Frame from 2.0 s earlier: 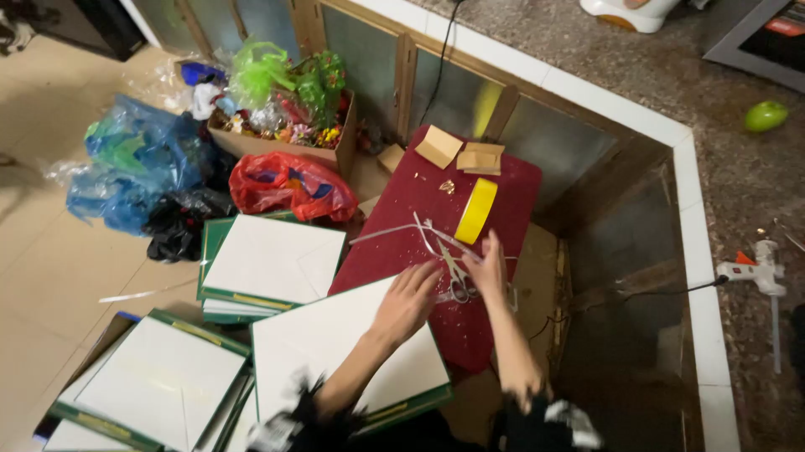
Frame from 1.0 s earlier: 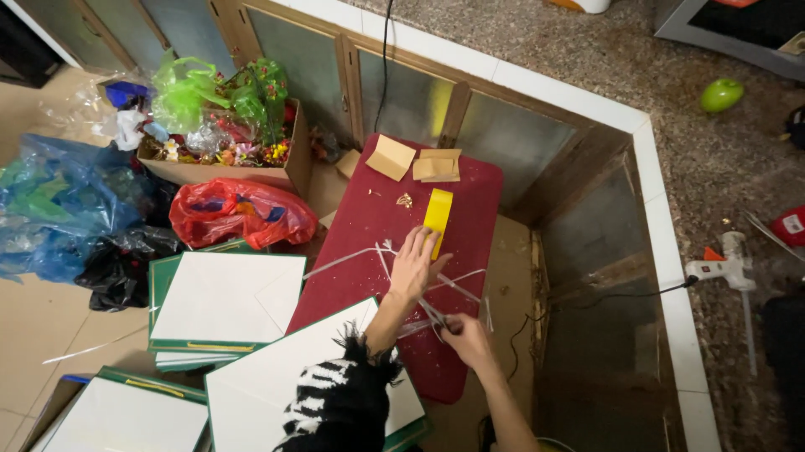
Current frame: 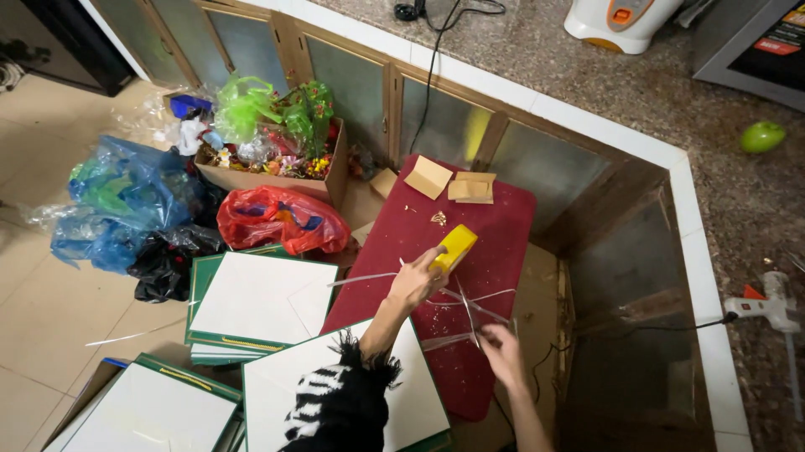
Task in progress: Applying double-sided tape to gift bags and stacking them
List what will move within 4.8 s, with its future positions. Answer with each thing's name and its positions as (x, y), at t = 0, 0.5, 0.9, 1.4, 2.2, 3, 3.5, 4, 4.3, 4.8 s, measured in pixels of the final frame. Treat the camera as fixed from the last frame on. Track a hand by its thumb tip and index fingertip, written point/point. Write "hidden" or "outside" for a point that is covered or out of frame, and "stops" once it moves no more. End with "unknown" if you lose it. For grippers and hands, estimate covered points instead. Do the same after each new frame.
yellow tape roll: (454, 249) (451, 250) (454, 254) (457, 249) (457, 250) (459, 245) (455, 249) (458, 250) (466, 253) (472, 248)
metal scissors: (472, 320) (451, 286) (453, 287) (454, 293) (456, 294) (458, 288) (455, 285) (457, 280) (465, 275) (472, 277)
clear tape strip: hidden hidden hidden hidden hidden hidden hidden hidden (405, 297) (367, 299)
left hand: (442, 269)/(438, 273) (435, 270)/(444, 263) (438, 271)/(441, 269) (441, 268)/(443, 267) (452, 271)/(456, 265) (452, 268)/(448, 269) (440, 266)/(450, 264) (438, 281)/(445, 277) (378, 321)/(379, 320) (319, 334)/(323, 324)
right hand: (475, 339)/(478, 330) (453, 298)/(461, 291) (454, 298)/(463, 292) (455, 301)/(463, 293) (455, 301)/(463, 293) (456, 298)/(462, 290) (457, 297)/(464, 291) (460, 290)/(468, 286) (461, 279)/(473, 285) (467, 272)/(473, 283)

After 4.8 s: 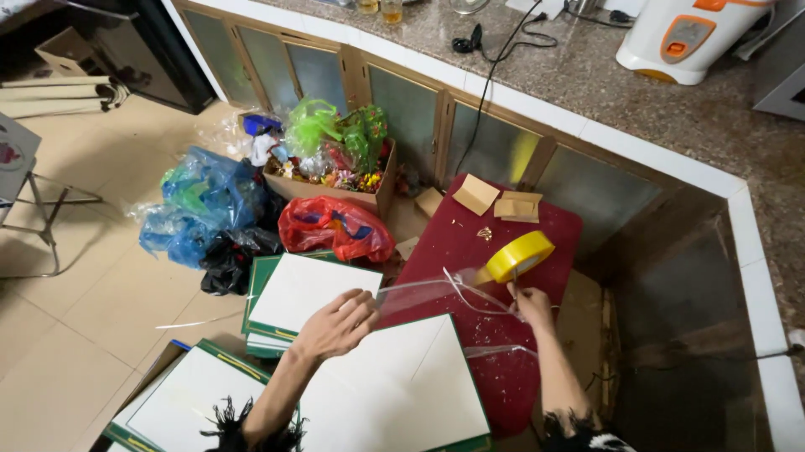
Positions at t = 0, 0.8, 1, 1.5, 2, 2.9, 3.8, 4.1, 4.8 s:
metal scissors: (514, 289) (461, 327) (461, 324) (459, 322) (461, 324) (481, 306) stops
clear tape strip: (421, 291) (413, 307) (411, 308) (408, 303) (408, 302) (342, 345) (378, 376) (377, 380) (360, 385)
left hand: (377, 318)/(381, 310) (351, 328)/(368, 316) (354, 326)/(371, 315) (352, 324)/(368, 313) (349, 327)/(363, 314) (325, 355)/(316, 326) (343, 388)/(327, 370) (341, 392)/(324, 375) (333, 394)/(307, 363)
right hand: (509, 284)/(514, 297) (463, 322)/(454, 352) (461, 319)/(453, 349) (462, 318)/(451, 351) (453, 326)/(464, 344) (392, 371)/(370, 325) (426, 371)/(432, 379) (422, 374)/(431, 376) (370, 406)/(362, 383)

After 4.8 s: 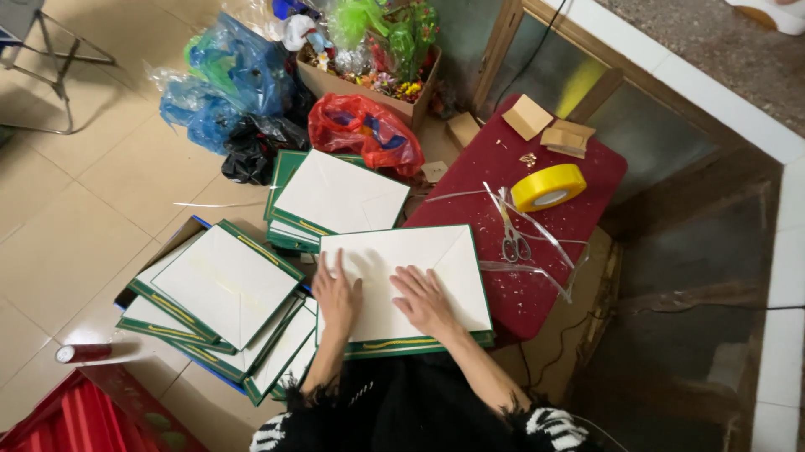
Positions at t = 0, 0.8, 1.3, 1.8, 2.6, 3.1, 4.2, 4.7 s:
metal scissors: (511, 235) (511, 235) (511, 235) (511, 235) (511, 235) (511, 235) (509, 244) (562, 247)
green and white gift bag: (402, 289) (329, 255) (224, 288) stops
green and white gift bag: (340, 197) (340, 197) (340, 197) (338, 177) (326, 162) (377, 258) (411, 292) (411, 292)
left hand: (360, 282)/(340, 248) (271, 289)/(259, 301) (276, 313)/(281, 316) (357, 235)/(362, 224) (344, 205)/(344, 188) (446, 307)/(444, 303) (506, 194)/(504, 184) (505, 192)/(503, 202)
right hand: (395, 298)/(390, 277) (456, 256)/(458, 245) (452, 244)/(454, 224) (423, 220)/(423, 208) (414, 213)/(415, 203) (446, 256)/(444, 239) (514, 265)/(512, 245) (560, 265)/(568, 244)

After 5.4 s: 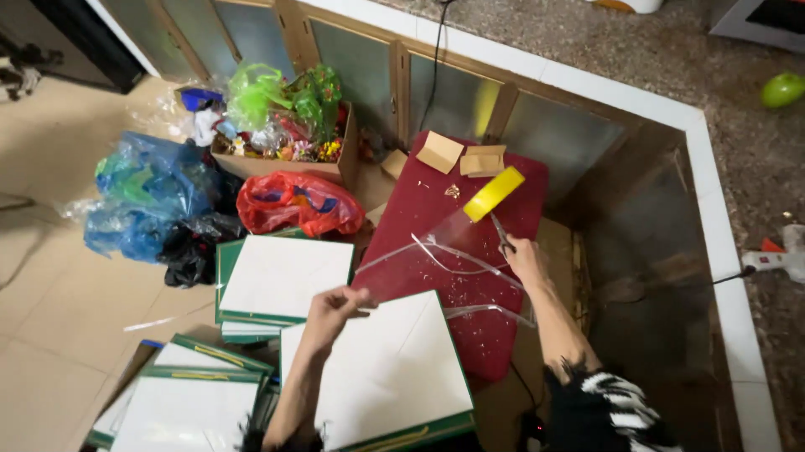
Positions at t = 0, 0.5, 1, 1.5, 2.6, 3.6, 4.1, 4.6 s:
metal scissors: (503, 237) (499, 250) (460, 287) (469, 280) stops
clear tape strip: (415, 257) (398, 270) (398, 277) (347, 312) (367, 349) (368, 342) (371, 348) (374, 346)
left hand: (369, 293)/(365, 304) (366, 286)/(362, 296) (371, 290)/(368, 297) (327, 294)/(316, 264) (335, 366)/(316, 325) (305, 351)/(295, 345) (309, 358)/(297, 349) (312, 358)/(279, 347)
right hand: (504, 251)/(503, 238) (493, 257)/(494, 256) (463, 281)/(450, 301) (478, 306)/(478, 283) (406, 360)/(404, 346) (436, 334)/(434, 325) (432, 339)/(434, 324) (436, 332)/(441, 312)

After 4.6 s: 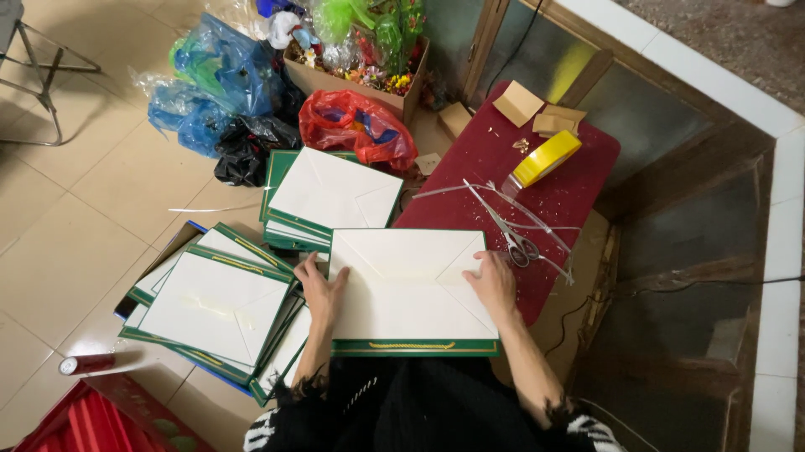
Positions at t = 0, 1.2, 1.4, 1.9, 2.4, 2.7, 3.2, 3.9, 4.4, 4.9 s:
metal scissors: (513, 241) (513, 241) (513, 241) (513, 241) (513, 241) (513, 241) (513, 241) (513, 241) (498, 230) (540, 243)
green and white gift bag: (411, 290) (186, 243) (206, 281) (219, 289) stops
green and white gift bag: (335, 195) (335, 195) (335, 195) (335, 195) (332, 184) (333, 185) (315, 157) (401, 314) (413, 296) (413, 296)
left hand: (349, 269)/(318, 252) (200, 316)/(200, 308) (227, 330)/(232, 340) (310, 261)/(307, 260) (388, 233)/(363, 205) (381, 232)/(361, 202) (317, 189)/(316, 172) (416, 305)/(413, 292) (477, 232)/(472, 214) (506, 179)/(499, 179)
right hand: (466, 274)/(475, 257) (491, 257)/(498, 235) (486, 253)/(495, 232) (401, 208)/(402, 186) (395, 203)/(396, 186) (396, 199)/(396, 180) (392, 197)/(394, 182) (474, 275)/(474, 260) (512, 255)/(516, 236) (552, 266)/(552, 237)

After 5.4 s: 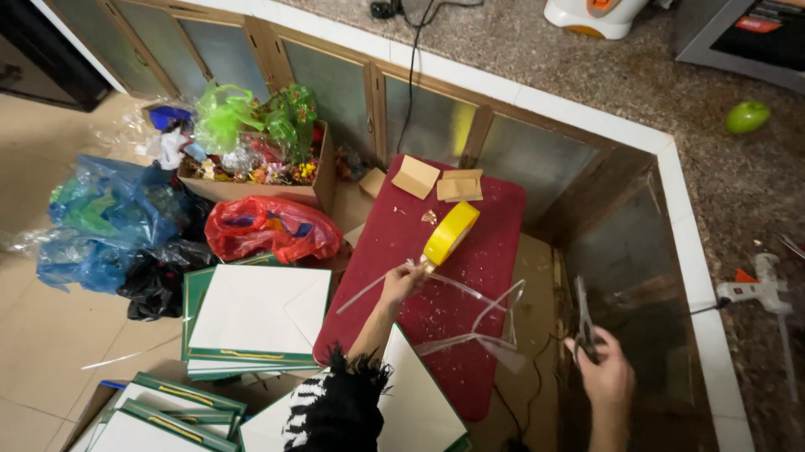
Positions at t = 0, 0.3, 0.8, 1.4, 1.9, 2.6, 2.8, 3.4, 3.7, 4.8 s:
metal scissors: (585, 326) (471, 271) (465, 263) (472, 289) (450, 318) (437, 307) (432, 338) stops
clear tape strip: hidden hidden (391, 294) (367, 301) (371, 313) (284, 378) (289, 404) (314, 408) (319, 405) (334, 408)
left hand: (421, 269)/(424, 274) (417, 269)/(417, 275) (376, 310)/(374, 317) (333, 309)/(332, 320) (337, 323)/(336, 326) (245, 373)/(236, 353) (275, 384)/(279, 369) (242, 432)/(243, 396) (245, 444)/(230, 410) (271, 447)/(246, 439)
right hand: (570, 346)/(591, 338) (466, 292)/(474, 273) (457, 270)/(461, 263) (464, 288)/(466, 287) (457, 307)/(441, 315) (443, 337)/(451, 325) (370, 366)/(372, 331) (372, 394)/(361, 386) (388, 384)/(382, 371) (395, 373)/(395, 370)

